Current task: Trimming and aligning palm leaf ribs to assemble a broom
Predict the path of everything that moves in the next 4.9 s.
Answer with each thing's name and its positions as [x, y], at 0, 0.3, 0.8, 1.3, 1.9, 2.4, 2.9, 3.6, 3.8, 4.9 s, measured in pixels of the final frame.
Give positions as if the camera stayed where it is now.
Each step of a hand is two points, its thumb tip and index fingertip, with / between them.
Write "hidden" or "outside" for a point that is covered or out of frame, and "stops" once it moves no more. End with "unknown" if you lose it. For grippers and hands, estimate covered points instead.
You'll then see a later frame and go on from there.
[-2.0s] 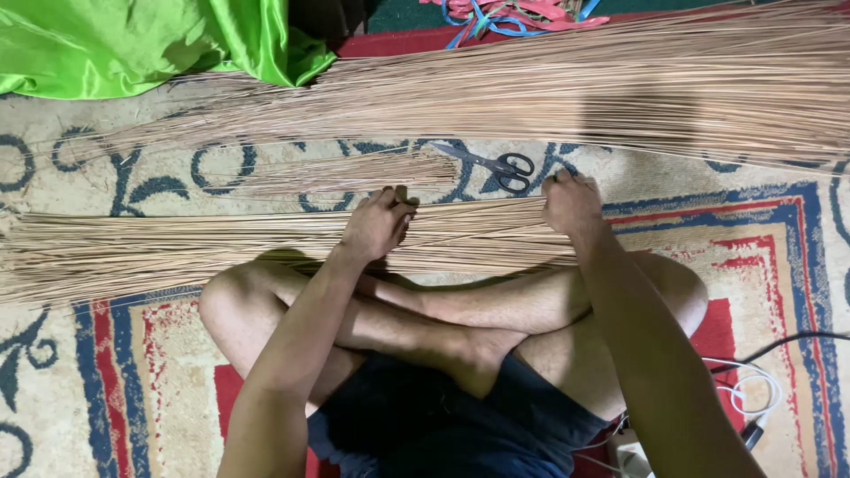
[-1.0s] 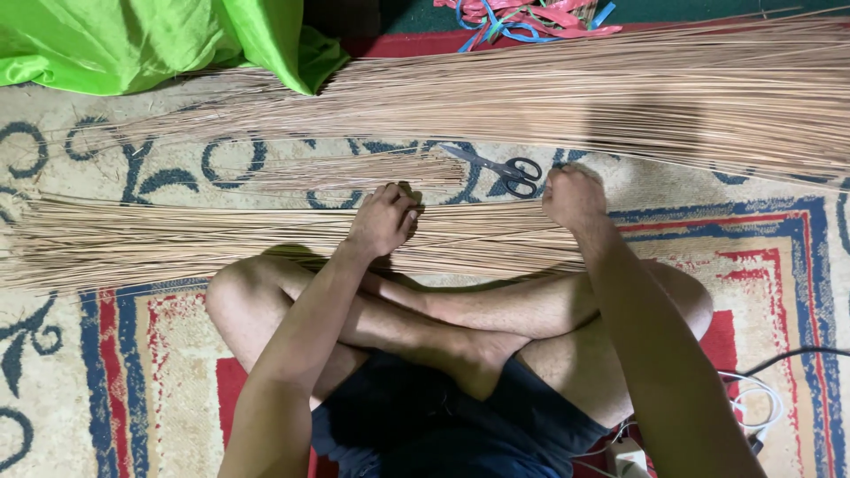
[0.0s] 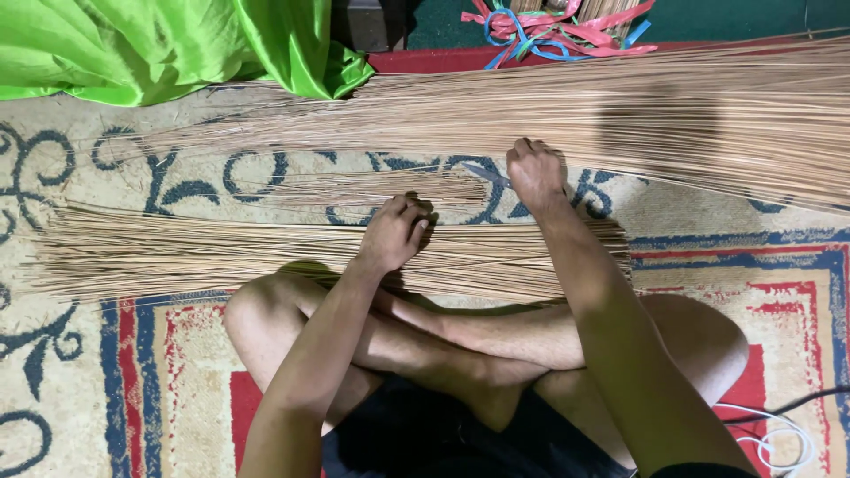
pair of long palm ribs: hidden hidden [505, 177] [500, 237] [500, 243] [442, 238] [390, 247] [390, 241] [389, 235] [395, 257]
left hand: [425, 223]/[424, 216] [425, 226]/[424, 219] [433, 237]/[433, 229] [433, 245]/[445, 236] [470, 260]/[485, 237] [374, 242]/[374, 235] [489, 259]/[493, 255] [485, 264]/[494, 259] [479, 267]/[489, 262] [482, 254]/[483, 251]
right hand: [512, 160]/[516, 162] [518, 161]/[522, 159] [521, 175]/[522, 170] [518, 241]/[512, 232] [506, 246]/[508, 242] [578, 248]/[580, 240] [529, 260]/[527, 254] [609, 257]/[604, 249] [599, 251]/[593, 245] [646, 261]/[647, 241]

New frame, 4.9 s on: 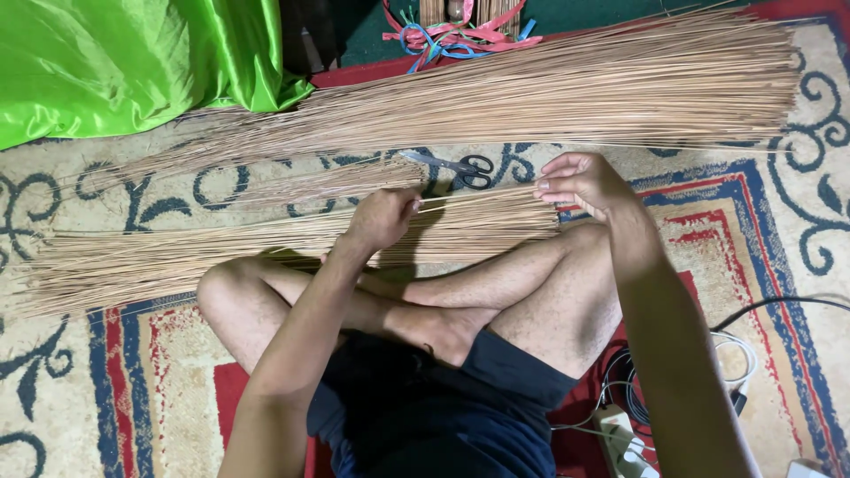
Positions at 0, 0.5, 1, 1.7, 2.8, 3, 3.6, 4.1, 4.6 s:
pair of long palm ribs: [339, 219] [341, 217] [341, 219] [358, 218] [390, 210] [425, 207] [431, 217] [461, 214] [496, 207]
left hand: [412, 208]/[414, 207] [412, 200]/[409, 205] [412, 204]/[408, 212] [436, 216]/[437, 220] [415, 224]/[421, 223] [387, 229]/[392, 222] [401, 227]/[406, 227] [391, 231]/[394, 234] [371, 229]/[374, 227]
right hand: [541, 188]/[542, 174] [541, 164]/[580, 148] [540, 169]/[567, 153] [466, 200]/[465, 189] [444, 221]/[443, 219] [479, 217]/[475, 214] [442, 224]/[442, 227] [457, 222]/[455, 222] [490, 212]/[492, 216]

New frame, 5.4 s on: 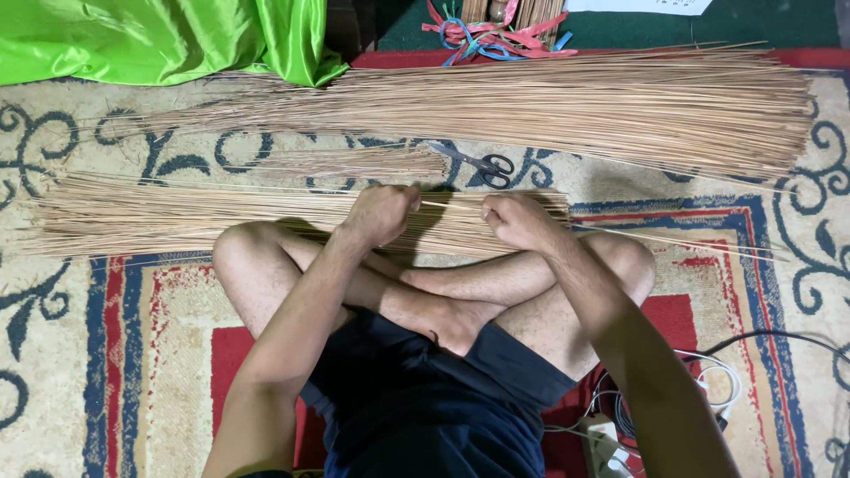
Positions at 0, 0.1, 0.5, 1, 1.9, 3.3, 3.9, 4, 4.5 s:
black-handled scissors: [478, 163] [478, 163] [478, 163] [478, 163] [474, 161] [425, 153] [414, 150] [415, 150] [419, 155]
pair of long palm ribs: [525, 216] [522, 219] [539, 221] [538, 209] [549, 218] [519, 240] [516, 238] stops
left hand: [402, 209]/[410, 213] [399, 213]/[409, 216] [372, 202]/[379, 204] [352, 167]/[353, 169] [386, 192]/[393, 180] [407, 189]/[416, 178] stops
right hand: [485, 215]/[487, 221] [466, 220]/[465, 227] [443, 211]/[441, 218] [454, 191]/[449, 200] [494, 180]/[501, 167] [446, 159]/[462, 153] [431, 162]/[450, 144] [432, 163]/[451, 145] [431, 170]/[443, 150]

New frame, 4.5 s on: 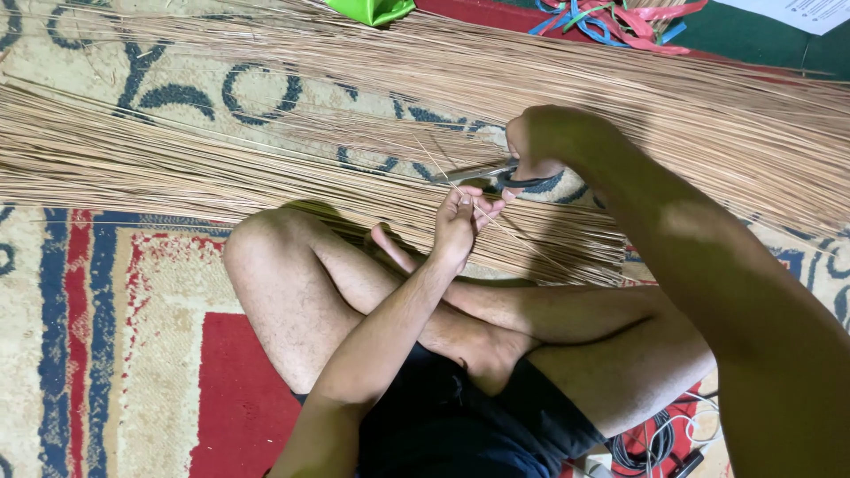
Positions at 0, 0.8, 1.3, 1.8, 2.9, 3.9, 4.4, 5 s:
black-handled scissors: [503, 170] [528, 140] [535, 160] [545, 165] stops
pair of long palm ribs: [578, 284] [610, 278] [607, 284] [613, 260] [585, 232] [445, 208] [405, 194] [403, 189]
left hand: [465, 196]/[479, 190] [461, 198]/[473, 190] [454, 197]/[465, 190] [378, 148]/[390, 138] [425, 213]/[431, 208] [460, 235]/[467, 230] [423, 225]/[434, 219] [434, 214]/[432, 209]
right hand: [513, 191]/[529, 166] [548, 167]/[551, 149] [554, 183]/[555, 168] [552, 230]/[542, 236] [566, 235]/[559, 232] [536, 239]/[531, 235] [542, 236]/[541, 231] [540, 235]/[541, 230]

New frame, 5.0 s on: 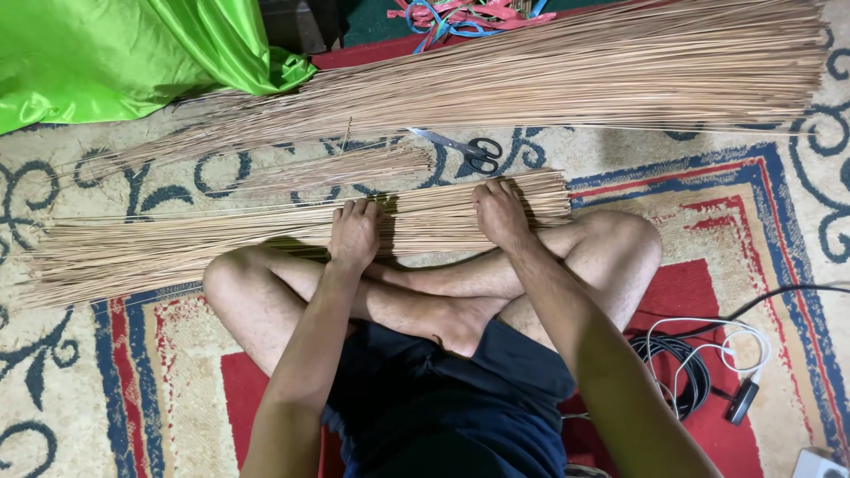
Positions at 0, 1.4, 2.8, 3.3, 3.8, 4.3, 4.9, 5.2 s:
black-handled scissors: [464, 149] [464, 149] [469, 165] [478, 161] stops
single long palm rib: hidden hidden hidden hidden [415, 118] [452, 157] [439, 182] [421, 183]
left hand: [379, 219]/[376, 216] [343, 144]/[339, 145] [348, 141]/[352, 138] [347, 140]/[349, 137] [349, 127]/[349, 125] [332, 168]/[325, 168] [366, 197]/[371, 198] [369, 197]/[367, 198]
right hand: [477, 207]/[475, 202] [467, 204]/[467, 194] [479, 171]/[479, 156] [476, 171]/[477, 157] [439, 134]/[438, 110] [480, 158]/[480, 153] [478, 185]/[480, 181] [487, 180]/[488, 177]

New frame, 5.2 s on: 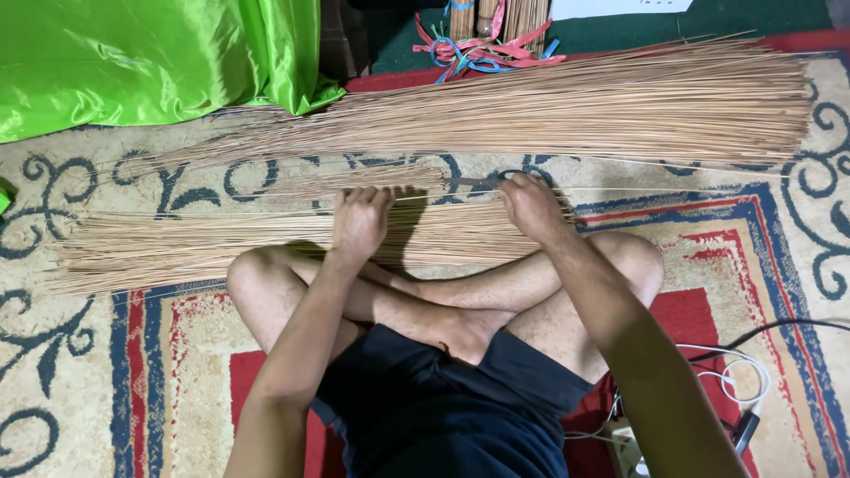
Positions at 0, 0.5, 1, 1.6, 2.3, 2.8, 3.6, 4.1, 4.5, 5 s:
single long palm rib: [438, 195] [414, 203] [357, 212] [348, 210] [357, 213] stops
left hand: [390, 204]/[388, 205] [396, 207]/[394, 209] [440, 220]/[441, 219] [409, 210]/[406, 210] [421, 217]/[418, 216] [422, 212]/[418, 212] [420, 216]/[416, 215] stops
right hand: [499, 197]/[500, 194] [499, 210]/[500, 207] [458, 221]/[458, 218] [554, 202]/[548, 202] [556, 214]/[554, 208] [558, 202]/[553, 201] [551, 209]/[543, 209] [546, 211]/[540, 212] [533, 216]/[530, 213] [519, 215]/[520, 215]

